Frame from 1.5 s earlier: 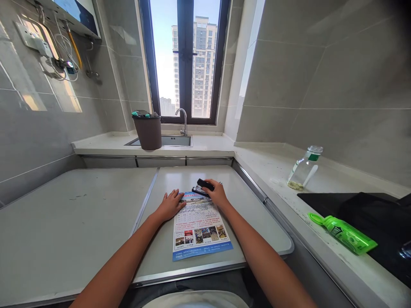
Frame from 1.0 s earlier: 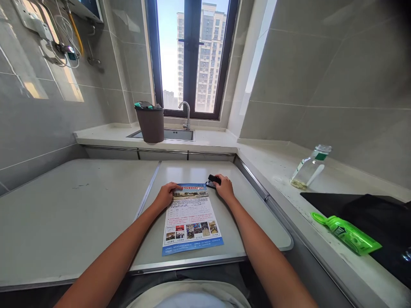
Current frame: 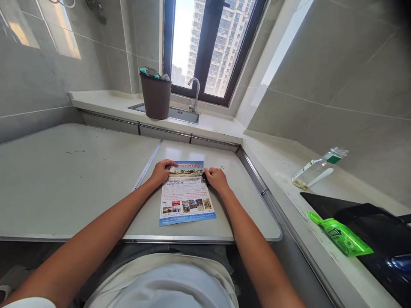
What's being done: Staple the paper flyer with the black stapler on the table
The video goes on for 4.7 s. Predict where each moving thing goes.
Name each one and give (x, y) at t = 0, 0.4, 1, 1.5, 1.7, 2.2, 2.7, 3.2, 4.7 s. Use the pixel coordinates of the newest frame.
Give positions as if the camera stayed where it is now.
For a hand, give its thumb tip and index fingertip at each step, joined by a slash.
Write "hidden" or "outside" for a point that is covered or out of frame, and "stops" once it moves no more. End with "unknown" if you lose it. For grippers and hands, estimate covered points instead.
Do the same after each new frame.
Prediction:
black stapler with orange button: (207, 176) (207, 177) (206, 178) (206, 178) (206, 178) (212, 178) (209, 177) (217, 166) (225, 181)
blue and white paper flyer: (186, 191) (186, 192) (186, 192) (186, 192) (186, 193) (186, 192) (184, 195) (184, 196) (226, 198)
left hand: (172, 167)/(178, 166) (172, 168)/(179, 167) (173, 168)/(179, 167) (172, 168)/(179, 167) (172, 168)/(179, 167) (173, 168)/(178, 167) (169, 173)/(179, 169) (170, 174)/(179, 171) (163, 158)/(165, 161)
right hand: (206, 168)/(207, 180) (206, 171)/(206, 180) (206, 171)/(206, 179) (207, 171)/(206, 179) (207, 171)/(206, 178) (204, 172)/(205, 175) (205, 178)/(205, 174) (220, 170)/(218, 165) (225, 184)/(224, 178)

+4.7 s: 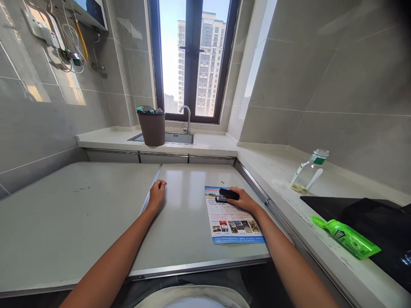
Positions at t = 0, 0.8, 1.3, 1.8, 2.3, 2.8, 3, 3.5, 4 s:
black stapler with orange button: (227, 196) (228, 196) (221, 194) (177, 194) (172, 194) stops
blue and white paper flyer: (231, 214) (231, 213) (222, 212) (175, 213) (171, 214) stops
left hand: (164, 182)/(166, 185) (164, 183)/(166, 186) (140, 178)/(138, 189) (130, 176)/(131, 190) (135, 177)/(134, 190) (140, 177)/(139, 191) (145, 176)/(146, 190) (160, 191)/(161, 193) (163, 199)/(166, 192)
right hand: (227, 200)/(226, 194) (233, 184)/(235, 185) (220, 190)/(216, 184) (175, 190)/(172, 183) (185, 183)/(182, 181) (192, 193)/(184, 193) (196, 188)/(190, 189) (186, 193)/(183, 192) (184, 195)/(182, 193)

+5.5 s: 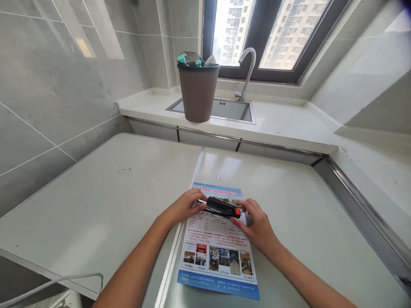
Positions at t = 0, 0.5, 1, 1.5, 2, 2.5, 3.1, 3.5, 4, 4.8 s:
black stapler with orange button: (222, 208) (222, 207) (227, 217) (238, 211) (232, 209) (228, 217) (245, 229) stops
left hand: (206, 207)/(207, 205) (205, 205)/(207, 207) (213, 207)/(209, 213) (196, 179)/(206, 181) (207, 185)/(218, 187) (194, 189)/(188, 183) (226, 202)/(218, 192) (231, 212)/(222, 199) (217, 189)/(213, 192) (213, 196)/(211, 198)
right hand: (232, 216)/(234, 206) (230, 217)/(232, 211) (229, 225)/(231, 218) (240, 218)/(237, 202) (235, 219)/(224, 211) (226, 225)/(224, 213) (244, 231)/(238, 222) (237, 219)/(232, 207) (274, 192)/(271, 187) (300, 198)/(296, 190)

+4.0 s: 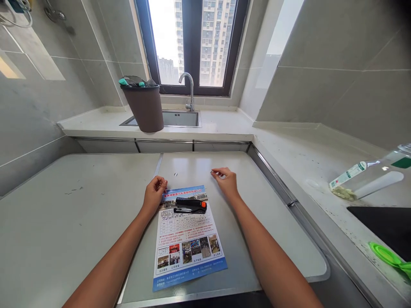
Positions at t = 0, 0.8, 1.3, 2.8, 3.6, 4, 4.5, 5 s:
black stapler with orange button: (191, 205) (191, 205) (191, 205) (191, 205) (203, 199) stops
left hand: (168, 181)/(166, 184) (170, 190)/(169, 192) (171, 189)/(170, 191) (171, 184)/(174, 183) (187, 202)/(190, 201) (189, 202)/(190, 201) (188, 204)/(192, 202) (189, 207)/(191, 206)
right hand: (212, 173)/(211, 170) (235, 175)/(233, 170) (186, 183)/(180, 183) (183, 187)/(183, 186) (202, 205)/(199, 199) stops

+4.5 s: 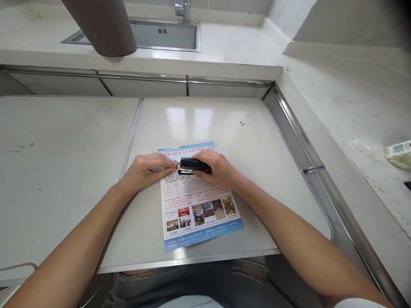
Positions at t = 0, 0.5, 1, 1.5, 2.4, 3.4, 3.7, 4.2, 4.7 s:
black stapler with orange button: (195, 166) (195, 166) (195, 165) (195, 166) (195, 166) (196, 167) (197, 167) (191, 184) (231, 137)
left hand: (174, 171)/(179, 169) (175, 175)/(178, 174) (176, 173)/(178, 171) (176, 169)/(177, 167) (175, 174)/(179, 174) (174, 171)/(174, 169) (167, 173)/(168, 173) (179, 181)/(181, 179) (173, 158)/(176, 149)
right hand: (196, 171)/(192, 163) (196, 171)/(191, 163) (196, 170)/(192, 163) (196, 171)/(192, 164) (197, 171)/(192, 164) (196, 171)/(192, 164) (196, 172)/(192, 164) (188, 189)/(182, 181) (230, 140)/(229, 134)

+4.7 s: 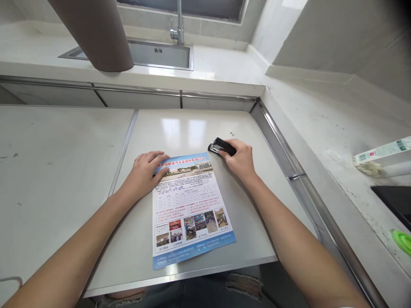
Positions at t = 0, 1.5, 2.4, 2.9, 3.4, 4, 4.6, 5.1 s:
black stapler with orange button: (222, 148) (202, 164) (201, 165) (203, 165) (203, 166) (209, 165) (219, 150) (172, 189)
blue and white paper flyer: (189, 206) (169, 191) (171, 192) (173, 193) (174, 193) (175, 196) (177, 201) (177, 203)
left hand: (167, 168)/(170, 159) (153, 157)/(153, 157) (152, 158)/(154, 156) (152, 159)/(154, 157) (152, 159)/(154, 157) (153, 157)/(157, 155) (155, 158)/(158, 156) (157, 158)/(159, 156)
right hand: (222, 150)/(221, 145) (206, 166)/(194, 160) (206, 167)/(194, 162) (207, 167)/(195, 162) (207, 168)/(195, 164) (215, 165)/(203, 160) (223, 155)/(223, 154) (176, 194)/(177, 193)

